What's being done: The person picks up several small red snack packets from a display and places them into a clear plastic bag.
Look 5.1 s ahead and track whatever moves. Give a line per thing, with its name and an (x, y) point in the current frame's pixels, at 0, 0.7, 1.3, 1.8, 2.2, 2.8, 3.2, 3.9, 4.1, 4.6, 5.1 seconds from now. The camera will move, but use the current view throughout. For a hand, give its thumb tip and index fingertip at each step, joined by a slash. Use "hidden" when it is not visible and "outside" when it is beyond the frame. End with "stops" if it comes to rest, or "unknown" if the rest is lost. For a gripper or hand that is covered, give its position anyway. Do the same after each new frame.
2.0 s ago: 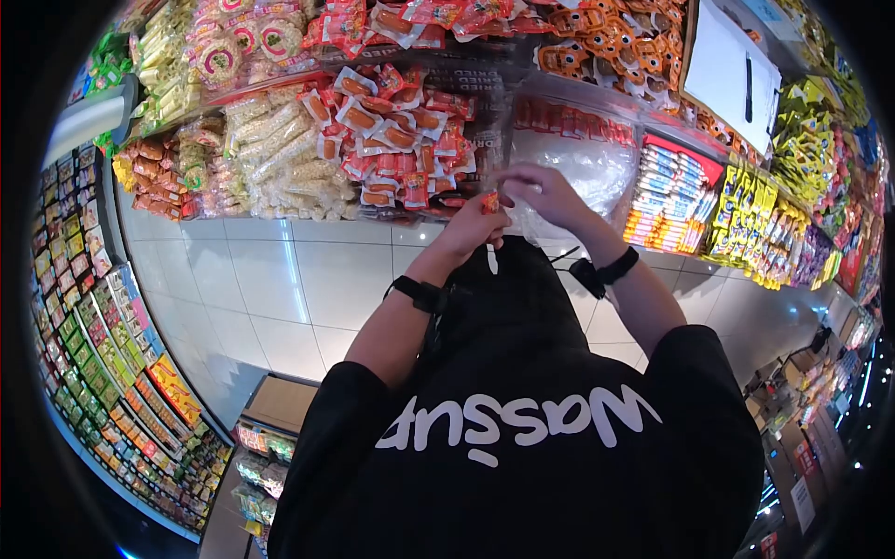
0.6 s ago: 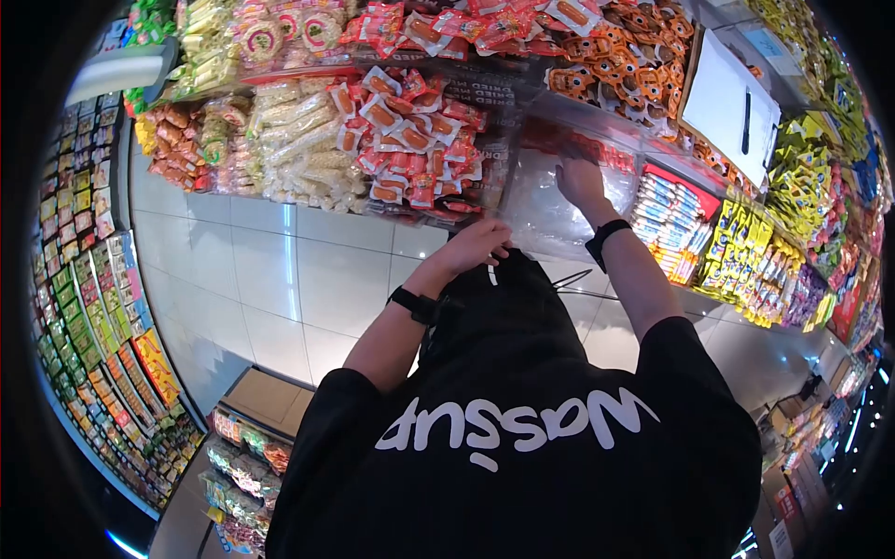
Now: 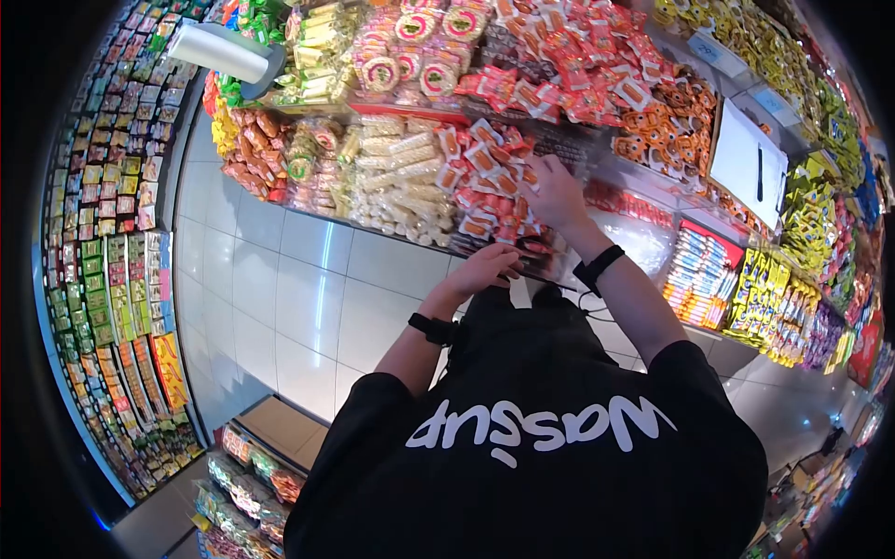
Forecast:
bunch of red snack packets: hidden hidden hidden (460, 216) (450, 225) (464, 222) (489, 222) (521, 226) (540, 231) (543, 275) (547, 293)
left hand: (514, 255)/(521, 256) (471, 177)/(477, 173) (464, 174)/(484, 183) (470, 185)/(483, 190) (461, 203)/(470, 196) (465, 208)/(479, 209) (495, 198)/(508, 205) (527, 212)/(531, 221) (542, 223)/(542, 233) (549, 263)/(548, 270) (552, 281)/(554, 290)
right hand: (522, 184)/(530, 161) (474, 160)/(491, 134) (479, 156)/(491, 132) (466, 227)/(458, 196) (512, 176)/(517, 166) (516, 182)/(523, 180) (516, 210)/(519, 206) (530, 241)/(538, 236) (547, 242)/(559, 237) (631, 204)/(639, 205) (627, 213)/(628, 199)

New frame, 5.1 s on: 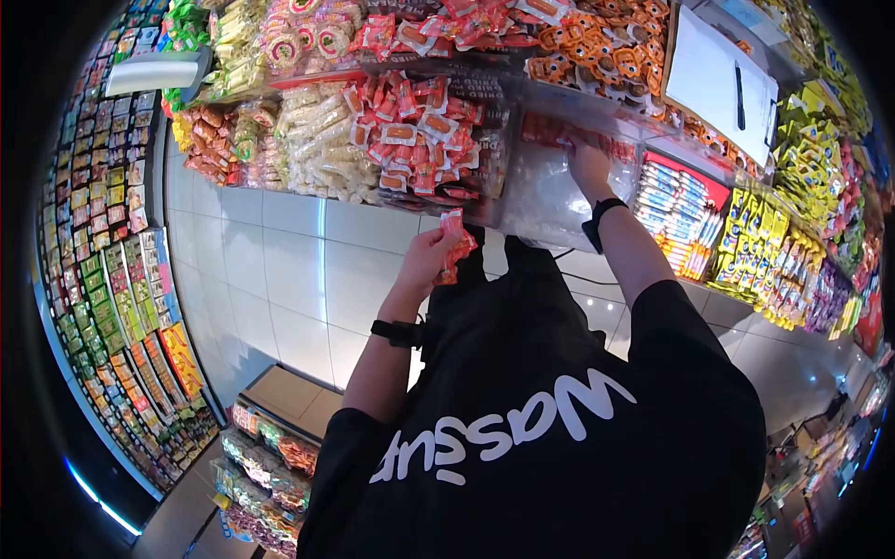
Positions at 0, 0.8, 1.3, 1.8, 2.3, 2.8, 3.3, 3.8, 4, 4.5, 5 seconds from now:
bunch of red snack packets: (454, 245) (489, 258) (480, 259) (490, 248) (497, 238) (472, 254) (452, 258) (477, 235) (488, 240) (467, 246) (460, 229)
small red snack packet: hidden (566, 166) (597, 144) hidden hidden hidden hidden hidden hidden hidden hidden
small red snack packet: hidden hidden hidden hidden (520, 232) (530, 162) stops
left hand: (458, 232)/(465, 241) (511, 239)/(509, 240) (495, 243)/(495, 244) (504, 235)/(496, 212) (518, 236)/(509, 209) (492, 242)/(484, 222) (469, 241)/(464, 227) (466, 195)/(482, 204) (485, 199)/(497, 211) (467, 220)/(473, 222) (461, 226)/(466, 224)
right hand: (570, 146)/(570, 130) (572, 162)/(577, 150) (591, 134)/(604, 139) (537, 190)/(534, 189) (529, 236)/(519, 221) (528, 170)/(539, 165) (524, 161)/(532, 156) (475, 244)/(487, 223) (487, 239)/(494, 223) (540, 157)/(549, 161) (543, 158)/(548, 161)

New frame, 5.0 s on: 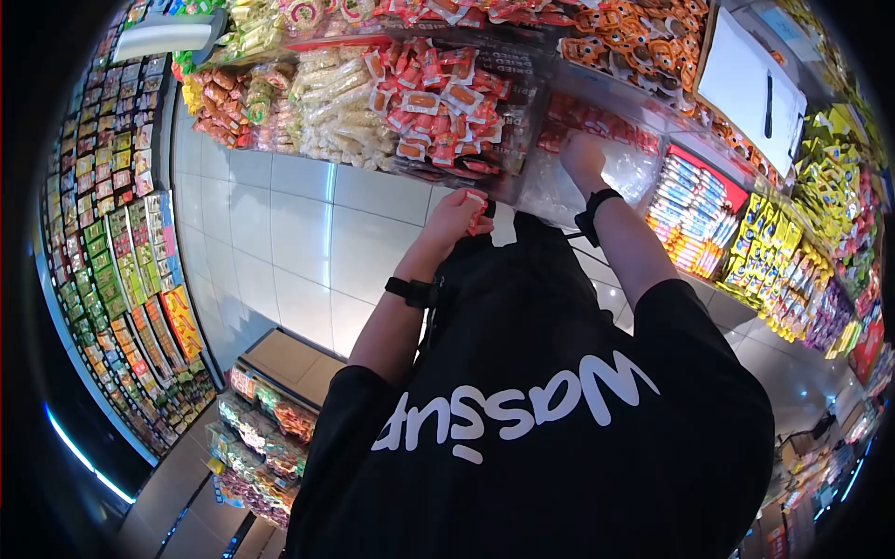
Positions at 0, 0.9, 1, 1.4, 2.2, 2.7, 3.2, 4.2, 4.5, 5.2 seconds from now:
left hand: (480, 200)/(485, 199) (491, 212)/(487, 203) (487, 216)/(485, 206) (446, 219)/(447, 209) (358, 181)/(367, 177) (371, 182)/(379, 180) (418, 196)/(423, 191) (361, 173)/(373, 170) unknown
right hand: (566, 139)/(570, 142) (562, 146)/(559, 151) (553, 142)/(550, 148) (550, 142)/(560, 144) (562, 132)/(567, 130) (560, 134)/(563, 139) (552, 140)/(556, 137) (497, 139)/(506, 128) (450, 125)/(486, 108) (476, 118)/(503, 101)

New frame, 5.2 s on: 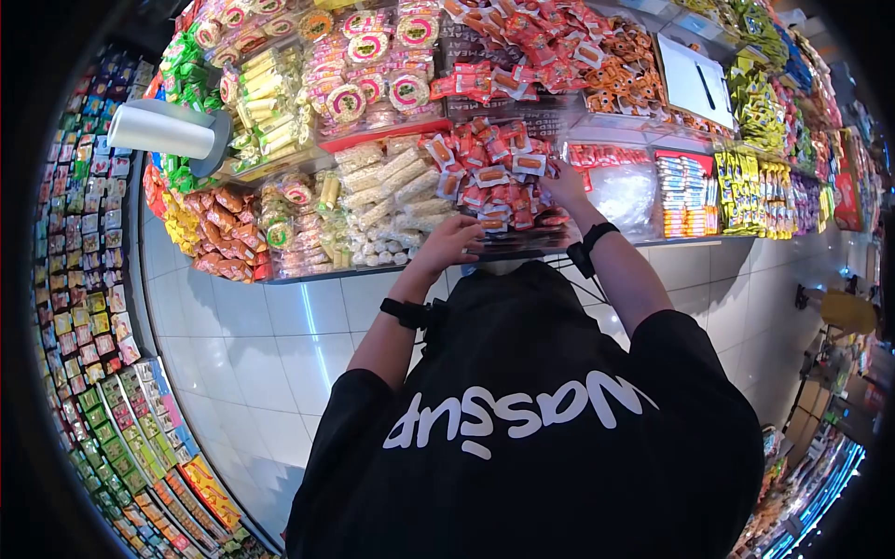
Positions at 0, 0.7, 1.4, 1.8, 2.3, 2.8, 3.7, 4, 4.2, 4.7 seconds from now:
handful of red snack packets: (551, 173) (597, 190) (640, 234) (654, 235) (644, 237) (644, 241) (641, 244) (646, 243) (639, 244) (646, 244)
left hand: (477, 227)/(480, 226) (594, 169)/(597, 173) (640, 213)/(642, 209) (655, 213)/(656, 210) (644, 218)/(647, 213) (642, 219)/(647, 217) (641, 222)/(640, 218) (645, 221)/(645, 217) (638, 222)/(637, 218) (648, 225)/(649, 223)
right hand: (541, 178)/(552, 160) (597, 192)/(595, 164) (871, 329)/(874, 324) unknown

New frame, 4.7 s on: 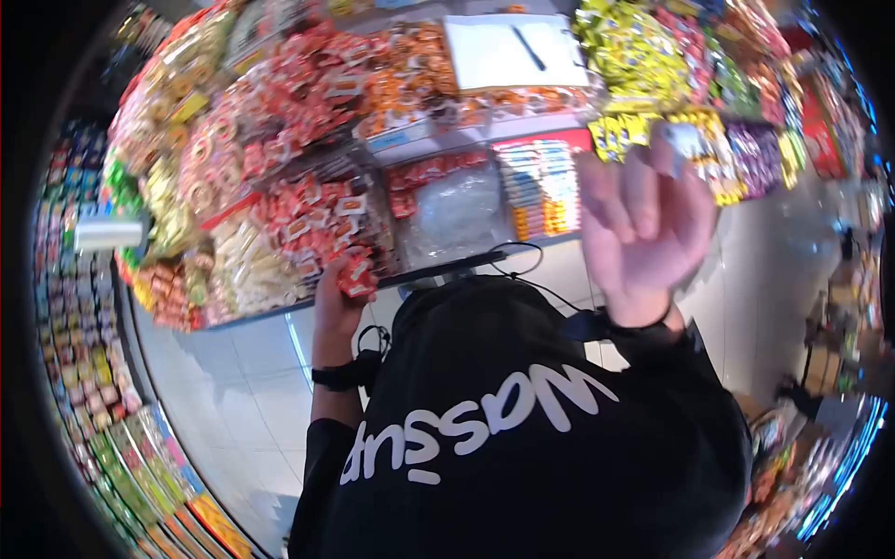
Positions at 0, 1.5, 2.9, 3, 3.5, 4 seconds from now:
handful of red snack packets: (357, 274) (343, 369) (387, 314) (383, 312) (361, 276) (371, 248)
small red snack packet: hidden hidden (445, 205) (427, 202) (390, 193) (390, 193)
left hand: (348, 255)/(366, 249) (335, 358)/(351, 346) (380, 287)/(396, 293) (376, 286)/(391, 291) (355, 252)/(368, 253) (362, 227)/(371, 224)
right hand: (694, 159)/(661, 174) outside (444, 197)/(446, 199) (426, 194)/(430, 196) (398, 195)/(402, 192) (369, 252)/(379, 243)

